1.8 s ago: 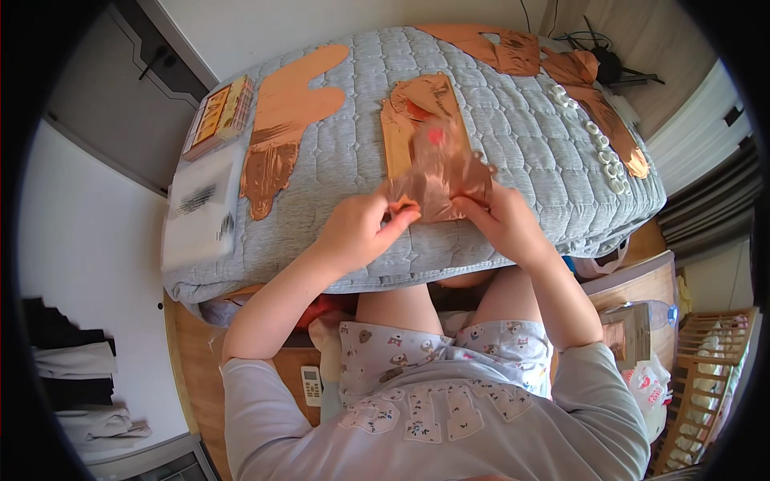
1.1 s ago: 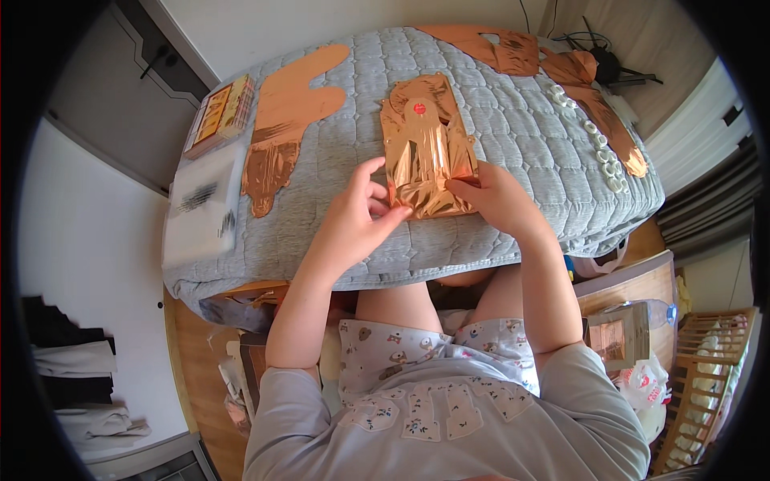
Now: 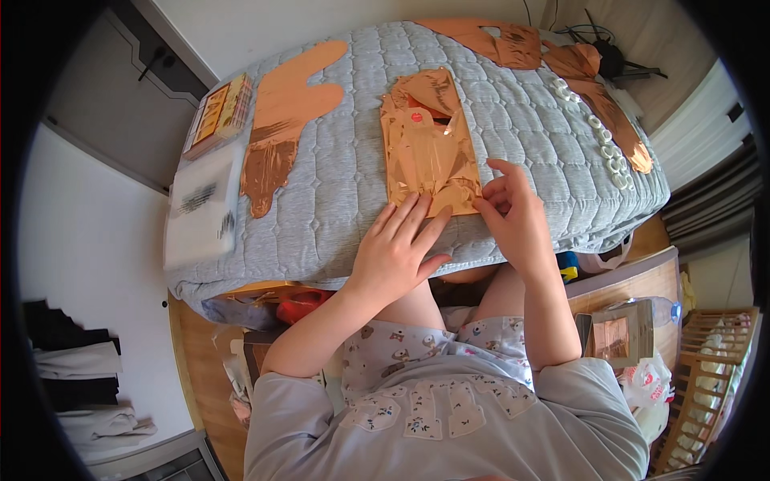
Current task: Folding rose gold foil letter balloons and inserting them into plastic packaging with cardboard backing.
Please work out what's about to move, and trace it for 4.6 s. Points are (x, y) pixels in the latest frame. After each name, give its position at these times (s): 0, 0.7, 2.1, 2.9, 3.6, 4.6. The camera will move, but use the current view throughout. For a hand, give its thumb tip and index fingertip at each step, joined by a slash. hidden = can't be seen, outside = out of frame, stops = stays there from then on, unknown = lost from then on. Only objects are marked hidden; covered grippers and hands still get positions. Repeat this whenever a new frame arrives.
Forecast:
rose gold foil letter balloon: (430, 144) (430, 144) (429, 165) (432, 192) (428, 194) (431, 189)
left hand: (441, 258)/(445, 210) (438, 257)/(443, 212) (402, 256)/(379, 175) (390, 254)/(405, 210) (390, 243)/(406, 208) (392, 228)/(408, 205)
right hand: (480, 203)/(488, 166) (475, 235)/(465, 211) (469, 245)/(481, 182) (478, 242)/(472, 211) (470, 232)/(449, 196) (468, 223)/(446, 202)

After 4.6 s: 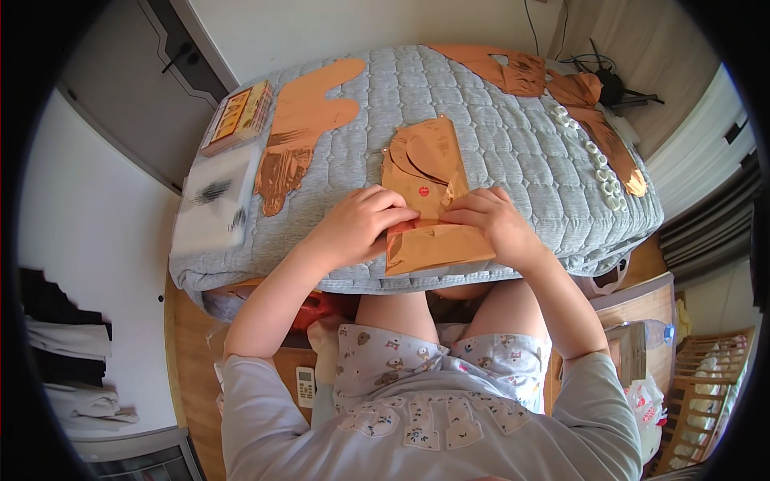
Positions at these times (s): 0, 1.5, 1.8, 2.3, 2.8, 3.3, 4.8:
rose gold foil letter balloon: (433, 202) (433, 158) (433, 160) (435, 163) (431, 165) (419, 167) (419, 166)
left hand: (395, 237)/(411, 216) (429, 185)/(426, 147) (430, 187)/(427, 152) (425, 198)/(428, 155) (427, 203)/(431, 154) (401, 208)/(404, 144) (435, 264)/(446, 194)
right hand: (466, 237)/(447, 215) (437, 165)/(452, 174) (460, 174)/(473, 154) (466, 193)/(473, 162) (452, 173)/(453, 136) (432, 197)/(433, 146) (467, 222)/(434, 149)

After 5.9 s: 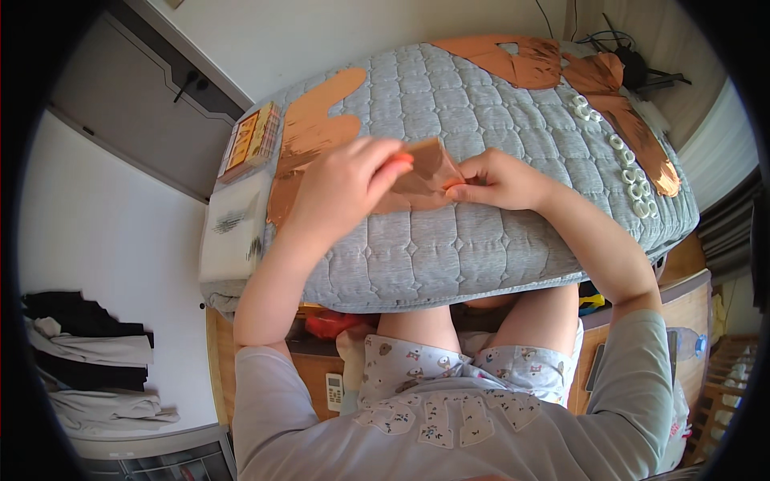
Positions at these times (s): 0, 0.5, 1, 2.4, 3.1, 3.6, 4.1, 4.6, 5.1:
rose gold foil letter balloon: (420, 177) (437, 198) (437, 207) (431, 209) (430, 211) stops
left hand: (408, 168)/(403, 143) (429, 161)/(424, 156) (427, 164)/(443, 149) unknown
right hand: (455, 209)/(446, 194) (461, 173)/(463, 191) (471, 172)/(457, 154) (465, 170)/(455, 163) (467, 176)/(459, 168) (468, 182)/(458, 173) (472, 182)/(462, 175) (473, 186)/(465, 178) (479, 203)/(466, 189)

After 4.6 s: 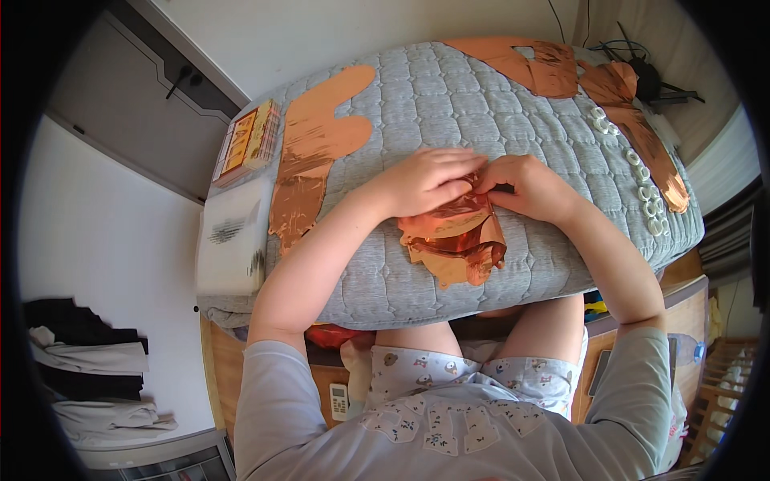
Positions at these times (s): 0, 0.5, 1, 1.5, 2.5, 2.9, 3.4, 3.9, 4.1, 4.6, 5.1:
left hand: (463, 186)/(479, 162) (469, 212)/(484, 167) (469, 220)/(485, 169) (467, 198)/(485, 168) (463, 196)/(482, 168) (460, 193)/(483, 160) (466, 213)/(483, 168) (459, 236)/(485, 167) (460, 219)/(484, 166) (462, 200)/(487, 165) (451, 174)/(469, 151)
right hand: (493, 200)/(485, 191) (500, 219)/(487, 203) (506, 216)/(488, 187) (500, 200)/(484, 190) (491, 205)/(485, 199) (497, 220)/(487, 208) (497, 228)/(483, 212) (495, 235)/(486, 221) (489, 227)/(485, 215) (474, 198)/(469, 186) (464, 196)/(465, 184)

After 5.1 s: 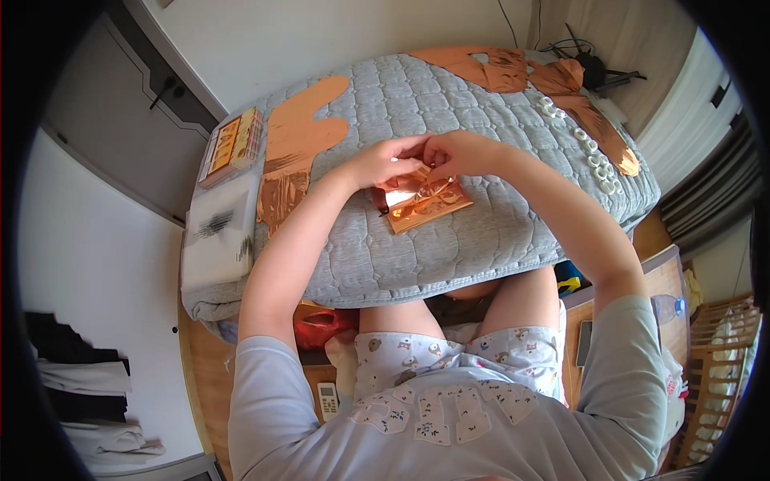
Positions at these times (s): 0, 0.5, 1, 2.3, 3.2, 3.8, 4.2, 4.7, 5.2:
rose gold foil letter balloon: (422, 197) (424, 198) (427, 200) (437, 207) (436, 205) (433, 207) (435, 205) (434, 208) (441, 230)
left hand: (419, 157)/(433, 140) (409, 187)/(421, 164) (414, 196)/(401, 167) (425, 194)/(434, 161) (427, 195)/(447, 172) (426, 193)/(438, 165) (430, 207)/(438, 171) (427, 212)/(439, 174) (428, 238)/(439, 193)
right hand: (431, 178)/(431, 169) (440, 160)/(436, 160) (443, 187)/(432, 177) (459, 233)/(436, 181) (458, 210)/(452, 205) (449, 193)/(441, 184) (454, 209)/(442, 190) (467, 255)/(445, 203) (466, 250)/(449, 229)

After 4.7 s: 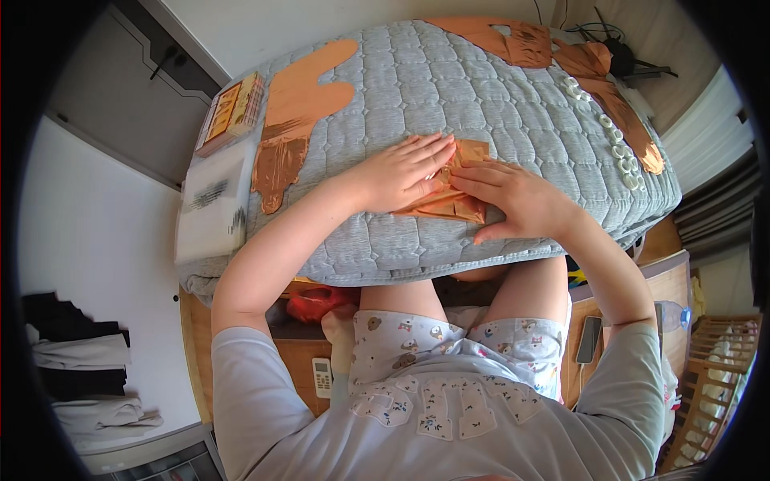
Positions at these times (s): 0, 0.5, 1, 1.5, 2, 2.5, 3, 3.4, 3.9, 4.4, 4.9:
rose gold foil letter balloon: (446, 184) (452, 209) (446, 203) (438, 215) (444, 90) (454, 80) (448, 83) (503, 66) (559, 54) (557, 56) (519, 72)
printed cardboard backing sheet: (226, 111) (226, 111) (226, 111) (226, 111) (226, 111) (225, 107) (226, 107) (226, 101) (402, 57) (473, 151) (468, 149)
left hand: (438, 188)/(454, 147) (437, 217)/(453, 168) (396, 248)/(405, 235) (387, 247)/(393, 241) (294, 89)/(284, 76) (254, 106)/(243, 110) (239, 102)/(236, 107) (231, 94)/(228, 97) (335, 42)/(308, 26) (434, 158)/(456, 131) (443, 183)/(432, 123)
right hand: (479, 239)/(458, 179) (477, 233)/(461, 208) (480, 229)/(463, 207) (471, 245)/(454, 218) (465, 92)/(458, 92) (476, 76)/(465, 77) (470, 79)/(460, 78) unknown

